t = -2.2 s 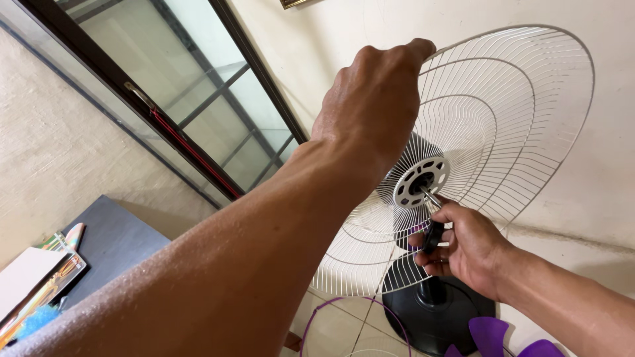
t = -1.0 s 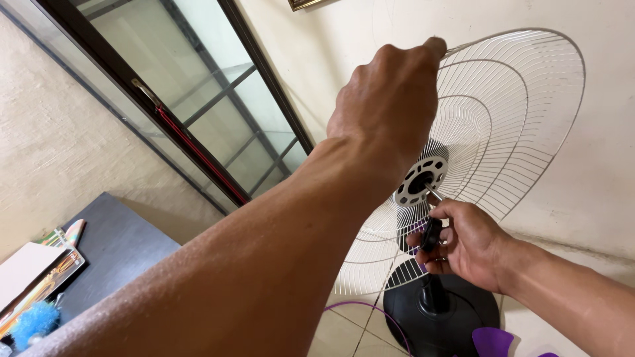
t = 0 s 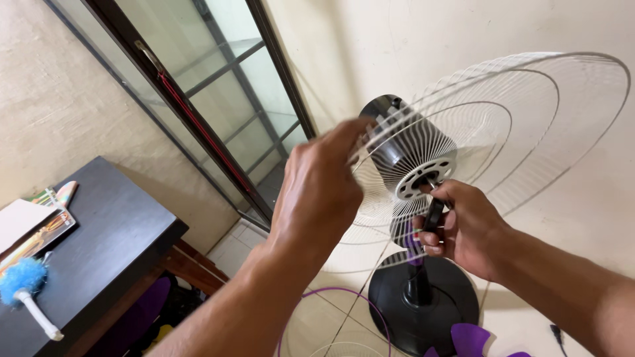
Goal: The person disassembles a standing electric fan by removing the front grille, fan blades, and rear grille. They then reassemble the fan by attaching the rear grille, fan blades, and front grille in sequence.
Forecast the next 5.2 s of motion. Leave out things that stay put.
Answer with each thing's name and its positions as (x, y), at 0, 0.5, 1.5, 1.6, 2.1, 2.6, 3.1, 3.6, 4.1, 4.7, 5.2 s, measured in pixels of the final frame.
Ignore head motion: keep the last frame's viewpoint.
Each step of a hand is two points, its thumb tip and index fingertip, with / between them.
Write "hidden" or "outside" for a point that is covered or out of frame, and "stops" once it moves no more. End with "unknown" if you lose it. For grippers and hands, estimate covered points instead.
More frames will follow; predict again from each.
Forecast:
white wire rear fan grille: (446, 161) (445, 154) (443, 148) (444, 146) (436, 147) (438, 145) (435, 143) (435, 142) (429, 154) (422, 151) (420, 151)
black grille lock nut: (434, 215) (434, 216) (430, 207) (430, 205) (440, 218) (471, 225) (476, 214) (433, 171) (420, 177) (415, 175) (413, 176)
left hand: (343, 164)/(374, 120) (406, 68)/(431, 45) (426, 59)/(383, 91) (422, 66)/(379, 111) (383, 84)/(404, 52) (379, 85)/(396, 64) (362, 97)/(384, 60) (372, 101)/(387, 71) (364, 112)/(381, 84) (362, 113)/(377, 76) (361, 115)/(375, 79)
right hand: (438, 195)/(423, 202) (436, 193)/(427, 209) (432, 187)/(427, 198) (431, 184)/(425, 197) (443, 196)/(443, 204) (481, 206)/(467, 207) (484, 193)/(474, 198) (422, 181)/(438, 171) (439, 176)/(417, 184) (428, 173)/(415, 184) (433, 174)/(401, 201)

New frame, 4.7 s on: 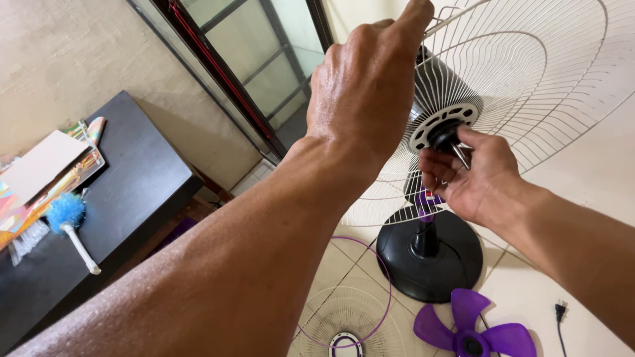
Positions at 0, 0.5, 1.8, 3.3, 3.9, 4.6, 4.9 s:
white wire rear fan grille: (461, 109) (460, 108) (453, 110) (471, 135) (466, 125) (456, 124) (452, 123)
black grille lock nut: (447, 136) (444, 138) (433, 138) (454, 173) (451, 171) stops
left hand: (396, 57)/(423, 5) (394, 59)/(418, 10) (387, 60)/(413, 21) (349, 184)/(307, 128) (323, 206)/(332, 191) (335, 222)/(343, 196) (334, 217)/(340, 189)
right hand: (464, 135)/(446, 147) (470, 137)/(426, 164) (453, 131)/(443, 134) (440, 166)/(445, 163) (478, 150)/(466, 171) (467, 143)/(462, 139) (472, 150)/(452, 158)

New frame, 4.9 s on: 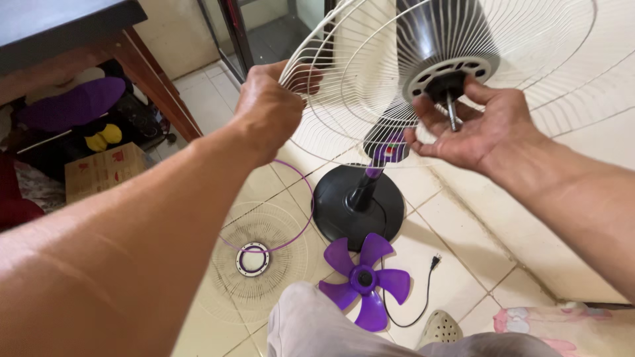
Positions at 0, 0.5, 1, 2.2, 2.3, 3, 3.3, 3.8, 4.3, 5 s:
white wire rear fan grille: (456, 58) (446, 77) (393, 116) hidden hidden hidden (492, 89) stops
black grille lock nut: (446, 86) (439, 94) (441, 110) hidden hidden hidden (441, 108) stops
purple fan blade: (364, 280) (364, 280) (364, 280) (365, 282) (368, 287) (386, 265) (501, 279) (619, 265) (474, 213) (445, 186)
black blade cap knob: (365, 279) (365, 279) (365, 279) (365, 279) (364, 291) (442, 303) outside outside (523, 309) (448, 206)
left hand: (298, 105)/(316, 79) (287, 106)/(311, 80) (278, 109)/(310, 90) (344, 268)/(342, 269) (345, 269)/(344, 269) (372, 239)/(374, 238) (518, 291)/(525, 255) unknown
right hand: (464, 89)/(440, 95) (455, 90)/(444, 97) (469, 114)/(444, 118) (373, 277)/(372, 267) (369, 290)/(367, 277) (447, 269)/(426, 278) (511, 291)/(483, 306) (595, 223)/(566, 219) (505, 230)/(488, 217) (459, 189)/(455, 197)

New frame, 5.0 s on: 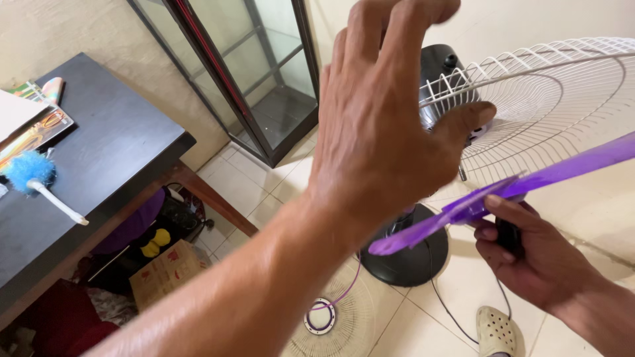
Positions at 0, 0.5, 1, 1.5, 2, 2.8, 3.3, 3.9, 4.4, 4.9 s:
white wire rear fan grille: (496, 119) (475, 106) (471, 109) (479, 111) stops
purple fan blade: (483, 203) (472, 185) (465, 177) (472, 148) (478, 133) (498, 134) (499, 136) (496, 141) (489, 143) (489, 145)
black blade cap knob: (509, 235) (481, 215) (457, 204) (452, 183) (496, 188) (506, 158) (506, 155) (494, 169) (490, 159) (489, 161)
left hand: (477, 120)/(442, 19) (442, 109)/(434, 53) (413, 112)/(445, 63) (437, 185)/(443, 151) (479, 130)/(466, 157) (485, 129)/(467, 149) (486, 129)/(469, 153) (486, 135)/(468, 155) (479, 138)/(464, 160) (480, 141)/(466, 160)
right hand: (496, 205)/(495, 211) (468, 192)/(490, 181) (445, 190)/(499, 173) (445, 159)/(494, 145) (513, 195)/(498, 202) (488, 139)/(481, 138) (492, 167)/(470, 168) (490, 178)/(477, 169) (483, 173)/(478, 171) (481, 177)/(471, 172)

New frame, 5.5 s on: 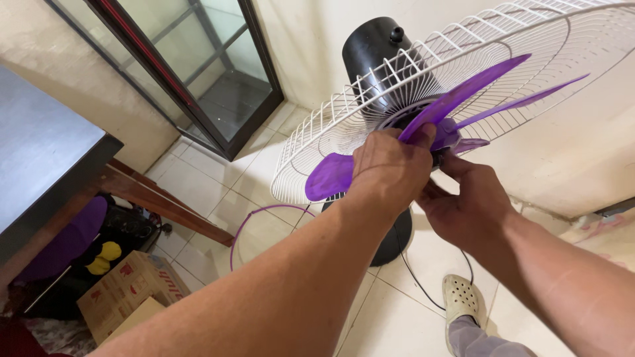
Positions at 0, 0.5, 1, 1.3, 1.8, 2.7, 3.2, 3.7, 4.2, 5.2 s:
purple fan blade: (439, 135) (441, 136) (442, 137) (444, 142) (442, 143) (433, 142) (431, 139) (424, 139) stops
black blade cap knob: (438, 159) (439, 162) (437, 163) (444, 179) (436, 170) (430, 163) (430, 162) (426, 160) stops
left hand: (431, 128)/(417, 149) (433, 129)/(421, 149) (434, 130)/(421, 148) (433, 134)/(422, 155) (432, 133)/(419, 155) (407, 142)/(403, 157) (405, 139)/(405, 152) (400, 138)/(400, 149) (397, 138)/(398, 147) (403, 136)/(402, 138)
right hand: (442, 162)/(425, 158) (446, 157)/(428, 155) (447, 163)/(431, 161) (452, 180)/(439, 180) (440, 171)/(423, 163) (448, 167)/(444, 162) (440, 158)/(434, 154) (473, 161)/(465, 154) (471, 177)/(462, 158) (429, 152)/(421, 157)

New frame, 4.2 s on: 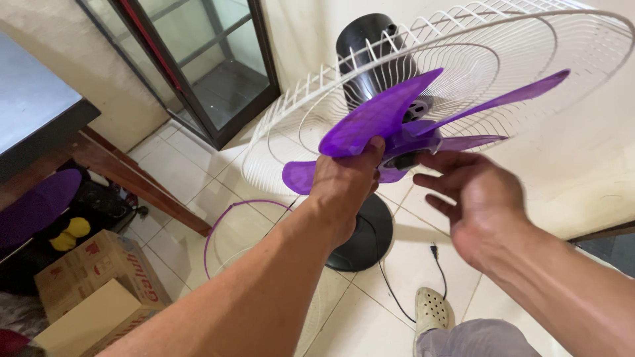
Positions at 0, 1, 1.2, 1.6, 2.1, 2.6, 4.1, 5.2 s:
purple fan blade: (408, 140) (406, 143) (406, 138) (405, 146) (406, 149) (403, 148) hidden (389, 161)
black blade cap knob: (405, 161) (406, 162) (407, 158) (404, 165) (403, 168) (399, 168) hidden (395, 169)
purple grille rim ring: (254, 248) (254, 248) (254, 248) (254, 248) (254, 248) (254, 248) (266, 260) (345, 348)
left hand: (380, 138)/(381, 147) (385, 135)/(385, 139) (380, 138)/(378, 146) (379, 144)/(376, 139) (379, 149)/(370, 146) (380, 149)/(373, 152) (275, 288)/(281, 280) (158, 305)/(187, 284)
right hand: (449, 185)/(442, 165) (412, 157)/(403, 161) (421, 171)/(409, 170) (415, 160)/(403, 164) (413, 165)/(404, 171) (414, 161)/(410, 164) (331, 252)/(333, 244) (498, 301)/(496, 294)

